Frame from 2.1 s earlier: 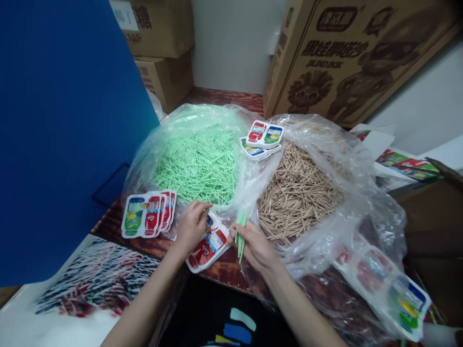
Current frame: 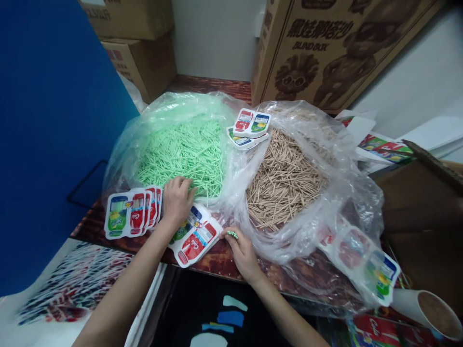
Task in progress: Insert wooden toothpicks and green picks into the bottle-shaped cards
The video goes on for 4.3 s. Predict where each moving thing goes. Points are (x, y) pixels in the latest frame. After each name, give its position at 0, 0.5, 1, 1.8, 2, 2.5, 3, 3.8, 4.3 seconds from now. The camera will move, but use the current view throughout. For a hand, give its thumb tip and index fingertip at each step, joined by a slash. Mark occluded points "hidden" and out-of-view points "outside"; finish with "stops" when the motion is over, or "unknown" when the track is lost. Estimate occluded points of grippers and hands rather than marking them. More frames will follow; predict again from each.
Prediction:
bunch of green picks: (232, 234) (232, 235) (232, 233) (221, 182) (224, 190) (224, 181) (220, 160) (234, 194) (227, 211)
red and green bottle-shaped card pouch: (195, 235) (193, 233) (189, 230) (184, 229) (187, 228) (205, 234) (206, 234) (229, 242) (229, 235)
left hand: (192, 188)/(191, 184) (186, 219)/(179, 215) (181, 210)/(181, 214) (176, 214)/(180, 216) (179, 214)/(181, 216) (194, 217)/(196, 218) (198, 217)/(201, 220) (218, 223)/(218, 223) (218, 221)/(220, 220)
right hand: (227, 234)/(221, 238) (227, 234)/(222, 238) (227, 234)/(221, 236) (216, 185)/(214, 184) (218, 192)/(215, 192) (221, 187)/(219, 190) (213, 161)/(212, 165) (236, 179)/(235, 182) (234, 218)/(227, 200)

